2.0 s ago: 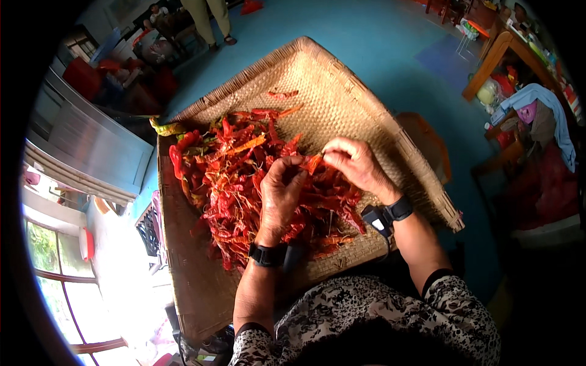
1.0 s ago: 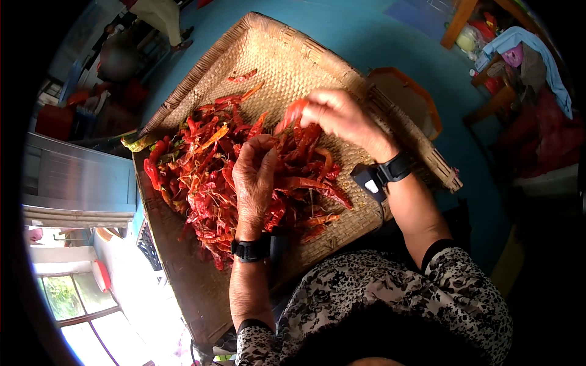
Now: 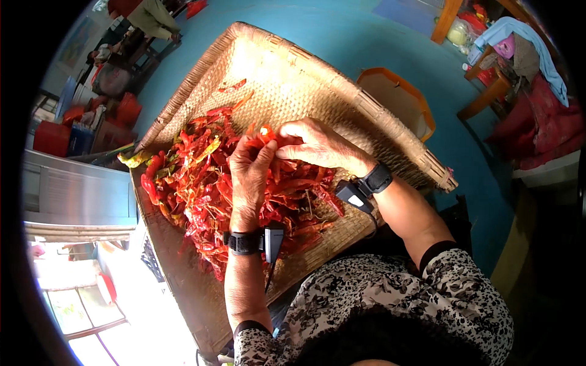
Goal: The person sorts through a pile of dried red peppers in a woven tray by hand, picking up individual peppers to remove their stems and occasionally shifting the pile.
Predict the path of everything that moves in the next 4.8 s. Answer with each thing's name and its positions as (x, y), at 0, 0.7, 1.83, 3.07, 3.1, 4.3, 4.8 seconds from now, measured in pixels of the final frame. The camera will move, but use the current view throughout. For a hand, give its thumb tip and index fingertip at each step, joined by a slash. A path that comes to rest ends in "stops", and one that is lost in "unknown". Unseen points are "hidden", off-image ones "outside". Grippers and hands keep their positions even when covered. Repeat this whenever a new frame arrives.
orange-red dried pepper: (266, 136) (263, 152) (272, 107) hidden hidden hidden hidden
left hand: (272, 140)/(272, 135) (263, 149)/(266, 147) (270, 136)/(265, 126) (289, 141)/(277, 135) (288, 142)/(275, 135) (282, 135)/(270, 105) (296, 155)/(293, 149)
right hand: (279, 151)/(287, 142) (302, 97)/(294, 92) (292, 117)/(298, 127) (370, 61)/(350, 58) (385, 56)/(361, 49) (297, 107)/(293, 108) (314, 84)/(300, 84)

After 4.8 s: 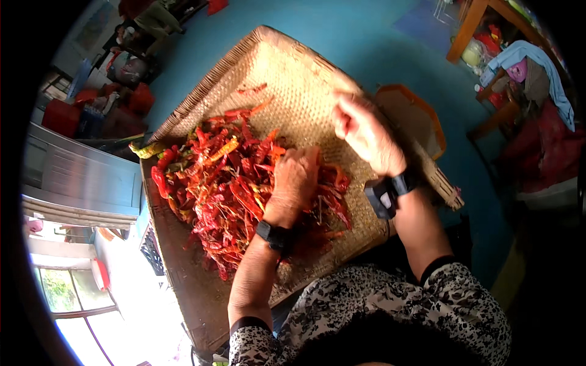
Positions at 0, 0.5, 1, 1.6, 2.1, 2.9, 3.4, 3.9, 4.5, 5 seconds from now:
small red dried pepper: hidden (306, 145) (380, 86) hidden hidden hidden hidden hidden hidden hidden
slender red dried pepper: hidden hidden hidden (299, 173) (298, 134) hidden hidden hidden hidden hidden
yellow-tipped red dried pepper: hidden hidden hidden hidden hidden (303, 164) (373, 83) hidden hidden hidden
left hand: (316, 163)/(314, 157) (304, 150)/(295, 140) (336, 190)/(336, 171) (280, 156)/(281, 146) (294, 161)/(292, 143) (268, 131)/(279, 113) (344, 179)/(340, 160) (308, 160)/(309, 153) (294, 167)/(281, 148) (295, 154)/(285, 136)
right hand: (344, 97)/(331, 96) (307, 157)/(307, 152) (403, 78)/(381, 75) (296, 185)/(291, 175) (304, 153)/(306, 152) (295, 179)/(290, 168) (389, 81)/(368, 79) (412, 78)/(389, 78) (307, 153)/(315, 155) (345, 102)/(331, 99)

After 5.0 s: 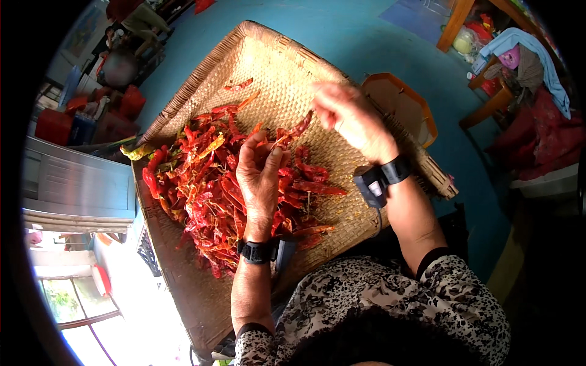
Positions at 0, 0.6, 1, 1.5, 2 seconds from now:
dark red dried pepper: (295, 130) (303, 117) hidden hidden hidden
left hand: (276, 148)/(265, 130) (271, 136)/(268, 132) (272, 141)/(266, 124) (283, 135)/(276, 130) (279, 147)/(275, 142)
right hand: (323, 90)/(310, 89) (300, 116)/(300, 124) (364, 68)/(342, 69) (287, 151)/(282, 140) (287, 142)/(297, 143)

